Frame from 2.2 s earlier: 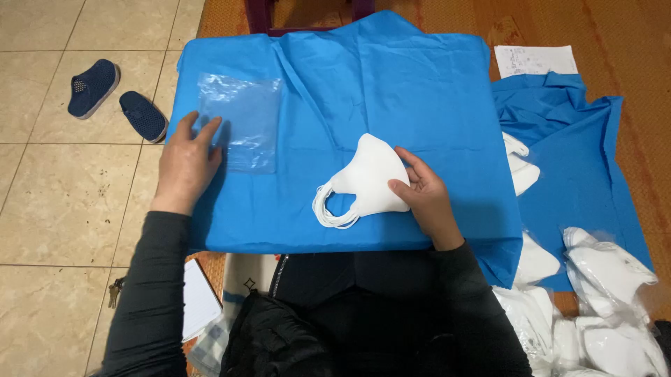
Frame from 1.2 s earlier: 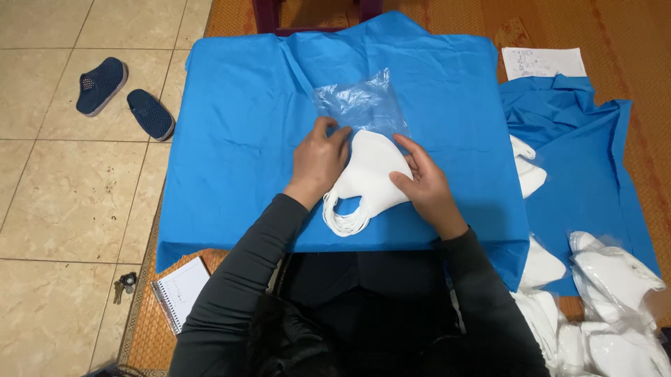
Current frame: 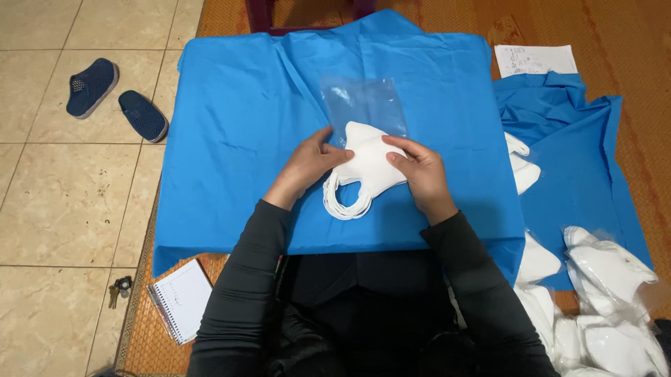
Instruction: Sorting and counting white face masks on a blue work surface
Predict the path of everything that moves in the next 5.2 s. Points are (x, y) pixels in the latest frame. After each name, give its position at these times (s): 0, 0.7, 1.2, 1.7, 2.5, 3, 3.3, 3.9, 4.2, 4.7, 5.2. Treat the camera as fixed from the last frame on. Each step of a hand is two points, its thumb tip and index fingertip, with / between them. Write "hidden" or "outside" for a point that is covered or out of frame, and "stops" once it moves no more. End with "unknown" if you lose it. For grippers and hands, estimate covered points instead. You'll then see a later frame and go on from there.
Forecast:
clear plastic bag: (363, 117) (358, 112) (358, 119) (357, 122) (360, 121) (340, 118) (338, 120) (344, 125) stops
neat stack of white masks: (367, 164) (364, 164) (356, 166) (356, 166) (365, 144) (346, 114) (341, 108) (346, 114) stops
left hand: (354, 151)/(329, 128) (355, 164)/(344, 128) (344, 159)/(334, 133) (348, 157)/(341, 137) (331, 158)/(332, 119) (333, 162)/(340, 123) (321, 163)/(326, 121) (324, 163)/(320, 155) (327, 154)/(331, 135) (320, 150)/(321, 152) (312, 156)/(311, 166)
right hand: (386, 156)/(386, 138) (382, 159)/(380, 138) (386, 179)/(366, 144) (373, 173)/(358, 145) (392, 151)/(353, 128) (357, 133)/(330, 106) (362, 131)/(344, 99) (361, 150)/(357, 126) (365, 179)/(364, 162) (374, 161)/(364, 140) (372, 158)/(366, 130)

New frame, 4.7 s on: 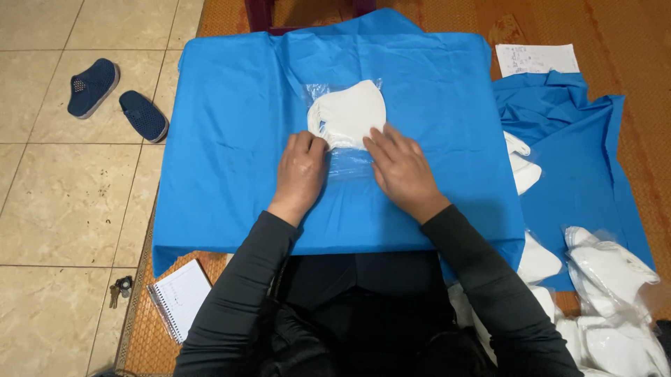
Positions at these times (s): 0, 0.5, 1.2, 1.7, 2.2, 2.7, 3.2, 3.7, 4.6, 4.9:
left hand: (320, 150)/(321, 152) (313, 156)/(312, 166) (345, 171)/(330, 132) (327, 153)/(328, 124) (332, 139)/(322, 123) (323, 139)/(322, 117) (327, 142)/(322, 116) (317, 146)/(324, 132) (322, 148)/(325, 149) (321, 152)/(324, 154)
right hand: (375, 160)/(364, 140) (373, 158)/(367, 130) (366, 140)/(361, 130) (359, 140)/(365, 130) (363, 142)/(364, 118) (366, 142)/(367, 117) (366, 142)/(366, 116) (368, 142)/(369, 117) (367, 194)/(360, 165) (376, 186)/(364, 165)

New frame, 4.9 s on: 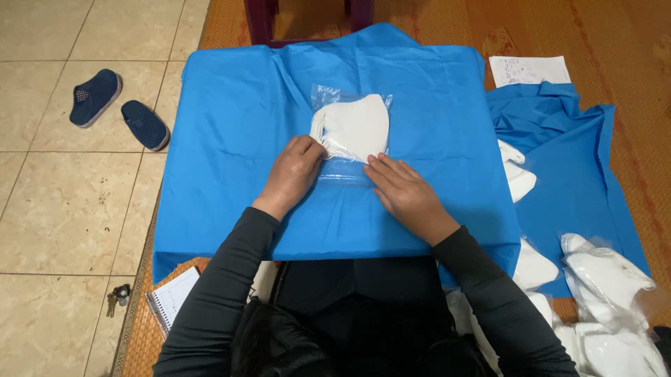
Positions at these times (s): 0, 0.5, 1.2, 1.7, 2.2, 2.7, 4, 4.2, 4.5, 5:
clear plastic bag: (350, 136) (346, 136) (347, 131) (364, 150) (594, 134) (522, 172) stops
neat stack of white masks: (352, 128) (348, 131) (349, 132) (365, 150) (594, 137) (522, 172) stops
clear plastic bag: hidden hidden hidden hidden hidden hidden (585, 234) (621, 195) (469, 157) (381, 187)
loose bundle of white masks: hidden hidden hidden hidden hidden hidden (584, 232) (617, 188) (465, 157) (382, 187)
left hand: (320, 156)/(323, 158) (330, 174)/(331, 170) (324, 154)/(310, 142) (346, 170)/(347, 155) (371, 178)/(368, 155) (359, 191)/(366, 173) (355, 193)/(363, 182) (372, 198)/(380, 189) (397, 198)/(400, 171) (337, 173)/(320, 158)
right hand: (374, 189)/(362, 169) (387, 174)/(379, 168) (383, 148)/(385, 151) (406, 147)/(421, 125) (586, 169)/(624, 146) (536, 208)/(503, 178) (612, 233)/(614, 223) (655, 204)/(653, 161) (509, 173)/(512, 150) (423, 180)/(413, 150)

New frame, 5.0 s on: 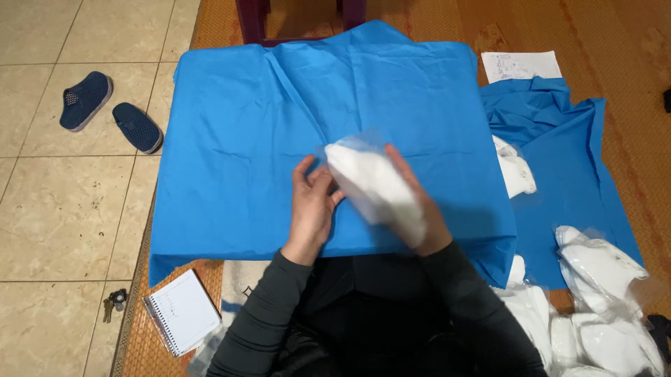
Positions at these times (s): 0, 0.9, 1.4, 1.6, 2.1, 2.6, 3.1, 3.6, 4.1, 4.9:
clear plastic bag: (374, 186) (378, 170) (372, 115) (294, 103) (244, 124) (231, 102) stops
loose bundle of white masks: (374, 186) (378, 171) (354, 185) (371, 183) (440, 125) (439, 120) (439, 126) stops
white face mask: hidden hidden hidden hidden hidden hidden (450, 100) (375, 121) (365, 139) (367, 139)
left hand: (330, 173)/(313, 158) (337, 177)/(324, 144) (317, 111)/(323, 111) (237, 69)/(246, 67) (264, 102)/(223, 72) (259, 152)/(268, 114) (342, 159)/(348, 133) (325, 143)/(326, 124) (317, 151)/(322, 143) (326, 145)/(319, 140)
right hand: (416, 178)/(405, 148) (404, 165)/(415, 146) (359, 189)/(376, 150) (388, 177)/(395, 145) (466, 123)/(473, 101) (464, 118)/(483, 99) (483, 103)/(483, 102) (408, 138)/(410, 111) (393, 153)/(384, 144) (446, 125)/(447, 104)

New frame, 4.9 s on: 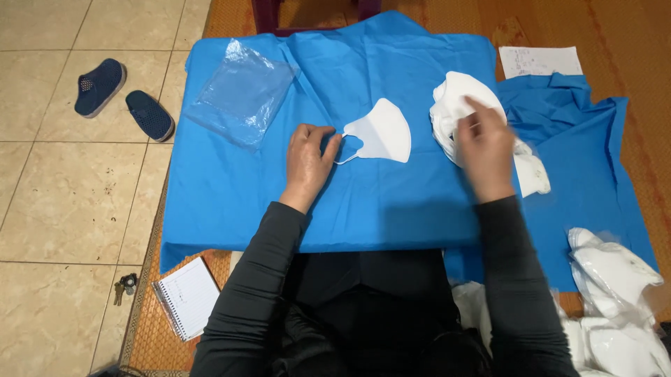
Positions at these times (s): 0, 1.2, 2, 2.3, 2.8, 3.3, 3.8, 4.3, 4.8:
white face mask: hidden (454, 90) (381, 128) (380, 132) (380, 133) (380, 133) (380, 133) hidden hidden
white face mask: hidden hidden hidden hidden hidden (468, 98) (464, 99) (384, 120) (380, 132)
left hand: (338, 137)/(332, 132) (339, 135)/(334, 122) (335, 142)/(336, 125) (340, 149)/(340, 133) (341, 140)/(331, 130) (339, 134)/(332, 131) (340, 133)/(334, 126) (343, 138)/(327, 103) (340, 144)/(339, 126)
right hand: (464, 119)/(466, 98) (490, 99)/(487, 98) (411, 140)/(410, 117) (408, 140)/(403, 124) (420, 140)/(416, 125) (471, 120)/(499, 95) (492, 98)/(495, 94) (414, 132)/(416, 105) (411, 139)/(401, 124)

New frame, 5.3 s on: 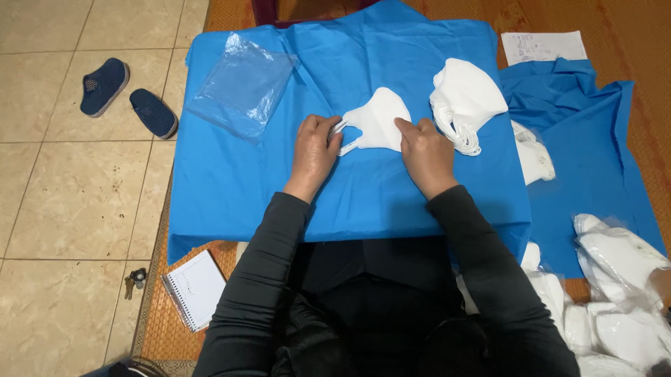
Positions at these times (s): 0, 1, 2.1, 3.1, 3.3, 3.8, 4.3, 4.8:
white face mask: hidden (467, 85) (379, 111) (378, 122) stops
left hand: (339, 136)/(339, 120) (335, 130)/(335, 118) (336, 127)/(327, 98) (347, 139)/(340, 118) (339, 139)/(337, 118) stops
right hand: (409, 134)/(398, 122) (477, 111)/(499, 84) (408, 124)/(408, 99) (408, 132)/(402, 118) (410, 132)/(404, 118) (451, 105)/(454, 86) (475, 104)/(501, 76) (476, 108)/(496, 84)

